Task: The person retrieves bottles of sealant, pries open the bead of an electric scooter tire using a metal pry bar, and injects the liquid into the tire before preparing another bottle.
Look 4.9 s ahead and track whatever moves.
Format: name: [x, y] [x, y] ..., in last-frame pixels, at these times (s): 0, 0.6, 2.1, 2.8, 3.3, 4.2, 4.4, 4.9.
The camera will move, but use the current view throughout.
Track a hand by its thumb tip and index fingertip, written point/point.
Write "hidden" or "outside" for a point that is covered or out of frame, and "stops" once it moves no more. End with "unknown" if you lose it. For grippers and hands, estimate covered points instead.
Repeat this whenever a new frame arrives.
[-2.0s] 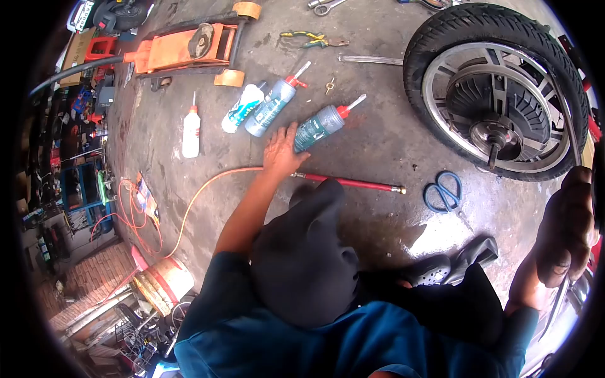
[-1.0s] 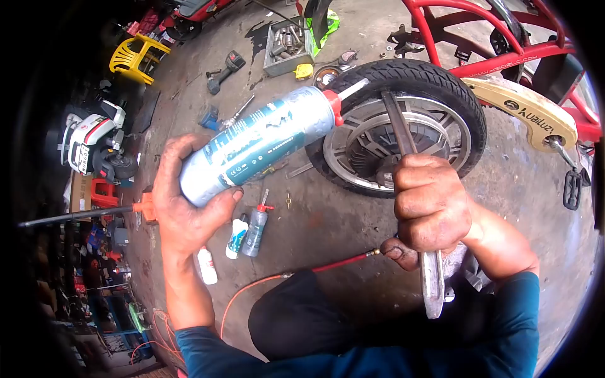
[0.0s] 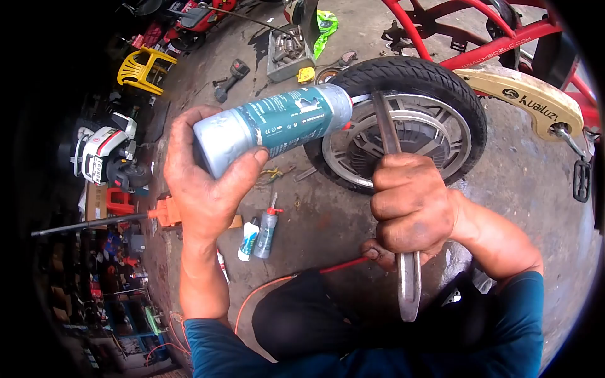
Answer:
teal-label sealant bottle with red cap: [274, 126] [268, 125] [258, 130] [260, 128] [254, 130] [261, 126] stops
left hand: [258, 150]/[216, 113] [245, 144]/[212, 119] [234, 152]/[202, 123] [232, 144]/[206, 120] [229, 149]/[199, 119] [232, 140]/[213, 120] [229, 144]/[204, 116] [231, 135]/[210, 115]

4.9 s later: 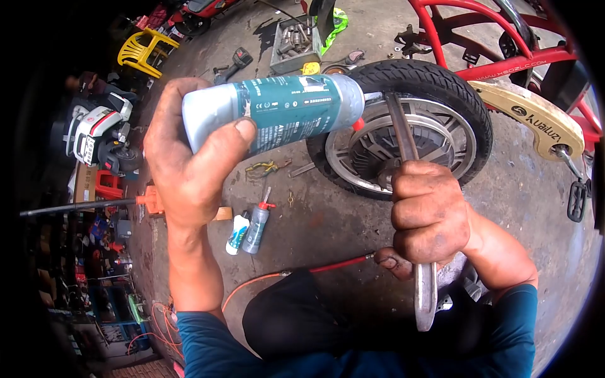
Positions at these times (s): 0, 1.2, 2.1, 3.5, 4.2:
teal-label sealant bottle with red cap: [274, 113] [279, 115] [276, 115] [219, 263] [219, 263]
teal-label sealant bottle with red cap: [255, 229] [255, 229] [255, 229] [256, 219] [258, 147]
clear plastic nozzle tube: [267, 193] [267, 193] [267, 193] [264, 191] [345, 100]
metal pry bar: [414, 187] [414, 188] [413, 189] [387, 159] [415, 190]
left hand: [244, 120]/[219, 95] [250, 125]/[228, 98] [243, 117]/[229, 95] [260, 238]/[245, 228] [222, 187]/[221, 146]
right hand: [380, 250]/[409, 241] [381, 250]/[410, 242] [378, 248]/[417, 237] [392, 239]/[417, 222] [381, 246]/[420, 239]

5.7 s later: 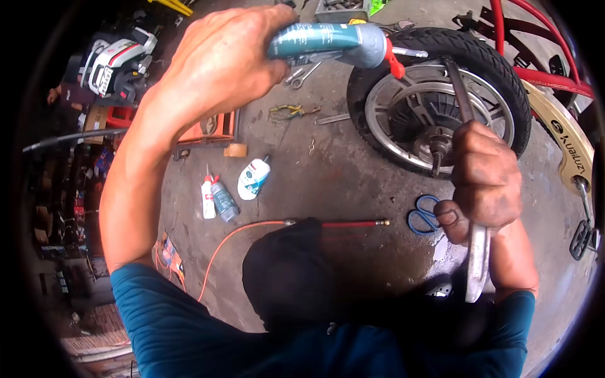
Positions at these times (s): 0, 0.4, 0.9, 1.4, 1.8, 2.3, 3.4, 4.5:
teal-label sealant bottle with red cap: [326, 44] [225, 150] [223, 175] stops
white and teal sealant bottle: [252, 179] [252, 179] [254, 173] [252, 172] [238, 161] [262, 161] [311, 166] [284, 181]
black bottle cap: [267, 159] [267, 159] [264, 159] [233, 146] [210, 140] [238, 126] [316, 125] [294, 138]
clear plastic nozzle tube: [409, 52] [234, 110] [212, 151] stops
metal pry bar: [475, 156] [381, 156] [423, 105] [472, 117] [459, 112] [398, 113] [366, 90] [366, 90]
left hand: [271, 66]/[284, 25] [228, 168]/[216, 164] [263, 190]/[243, 167] [257, 178]/[262, 163] [247, 168]/[251, 150] [262, 182]/[278, 142] [311, 195]/[318, 149] [281, 205]/[290, 182]
right hand: [434, 203]/[465, 199] [450, 195]/[458, 175] [492, 199]/[494, 180] [520, 131]/[533, 155] [510, 126]/[525, 151] [516, 184]/[502, 167] [344, 214]/[369, 143] [278, 171]/[288, 145]

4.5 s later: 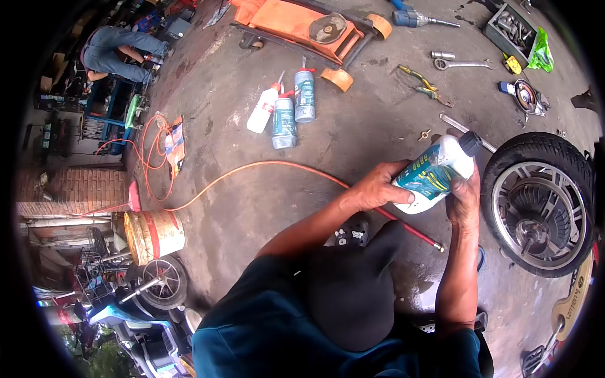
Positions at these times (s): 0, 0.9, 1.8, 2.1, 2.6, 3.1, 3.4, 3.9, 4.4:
white and teal sealant bottle: [432, 175] [427, 169] [427, 168] [428, 178] [425, 172] [429, 170] [430, 170] [432, 170] [460, 181]
black bottle cap: [470, 143] [456, 146] [430, 152] [423, 168] [423, 161] [424, 159] [427, 163] [430, 162] [409, 129]
left hand: [413, 198]/[422, 173] [413, 199]/[403, 149] [414, 198]/[416, 142] [422, 181]/[435, 155] [432, 180]/[428, 156] [431, 171]/[425, 154] [428, 180]/[429, 148] [433, 177]/[432, 150] [404, 120]/[407, 125]
right hand: [462, 176]/[452, 139] [426, 161]/[443, 142] [403, 178]/[438, 146] [403, 184]/[436, 151] [407, 184]/[432, 151] [413, 180]/[438, 150] [415, 181]/[439, 151] [414, 179]/[439, 149] [423, 185]/[482, 157]

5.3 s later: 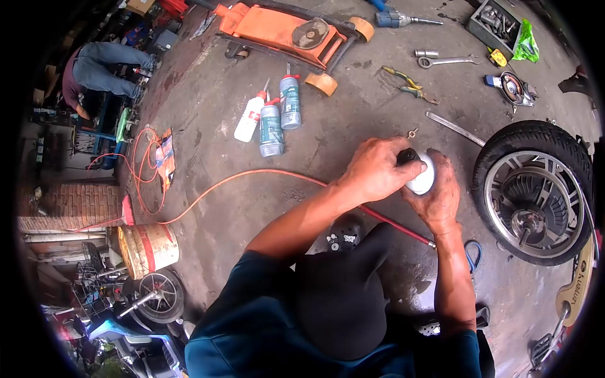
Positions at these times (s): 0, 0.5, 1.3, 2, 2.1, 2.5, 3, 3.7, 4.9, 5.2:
teal-label sealant bottle with red cap: [290, 102] [290, 102] [290, 102] [290, 102] [290, 102] [292, 100] [337, 164] [398, 198] [289, 85] [289, 85]
white and teal sealant bottle: [420, 175] [398, 167] [387, 164] [372, 161] [383, 152] [385, 151] [397, 160] [397, 160] [397, 169] [399, 177]
black bottle cap: [407, 159] [395, 162] [385, 157] [371, 156] [388, 148] [382, 149] [383, 148] [383, 148] [395, 168] [393, 173]
clear plastic nozzle tube: [288, 69] [288, 69] [288, 69] [288, 69] [288, 69] [288, 68] [353, 110] [452, 168] [369, 154] [375, 164]
left hand: [418, 170]/[410, 153] [401, 171]/[405, 147] [388, 165]/[387, 145] [374, 159]/[369, 145] [332, 133]/[320, 122] [294, 105]/[276, 98] [336, 170]/[331, 155] [374, 218]/[380, 195] [373, 154]/[374, 150] [380, 165]/[382, 161]
right hand: [407, 179]/[429, 151] [389, 182]/[408, 147] [383, 181]/[400, 146] [377, 186]/[387, 149] [384, 176]/[398, 142] [385, 159]/[405, 131] [377, 131]/[374, 133] [454, 171]/[446, 169] [387, 187]/[404, 154] [386, 190]/[401, 162]

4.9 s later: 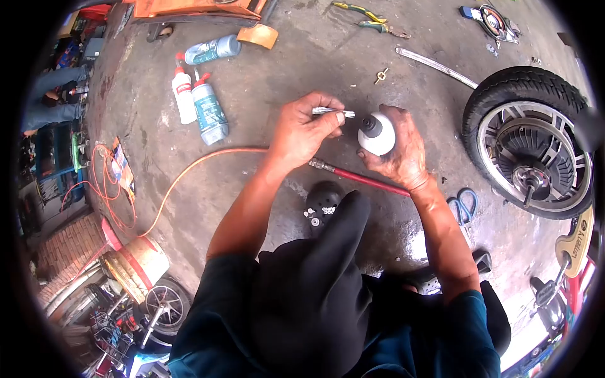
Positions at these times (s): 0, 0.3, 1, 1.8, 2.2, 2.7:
white and teal sealant bottle: [377, 135] [382, 147] [387, 140] [534, 156] hidden hidden
black bottle cap: [371, 126] [370, 134] [363, 127] [490, 73] hidden [587, 138]
clear plastic nozzle tube: [333, 112] [349, 126] [351, 122] [521, 55] hidden [592, 141]
left hand: [338, 114]/[339, 108] [351, 128]/[352, 122] [351, 127]/[352, 124] [428, 156]/[399, 99] [533, 163]/[548, 107] [555, 151]/[583, 101]
right hand: [363, 150]/[379, 107] [362, 154]/[377, 119] [361, 140]/[366, 117] [505, 89]/[494, 77] unknown

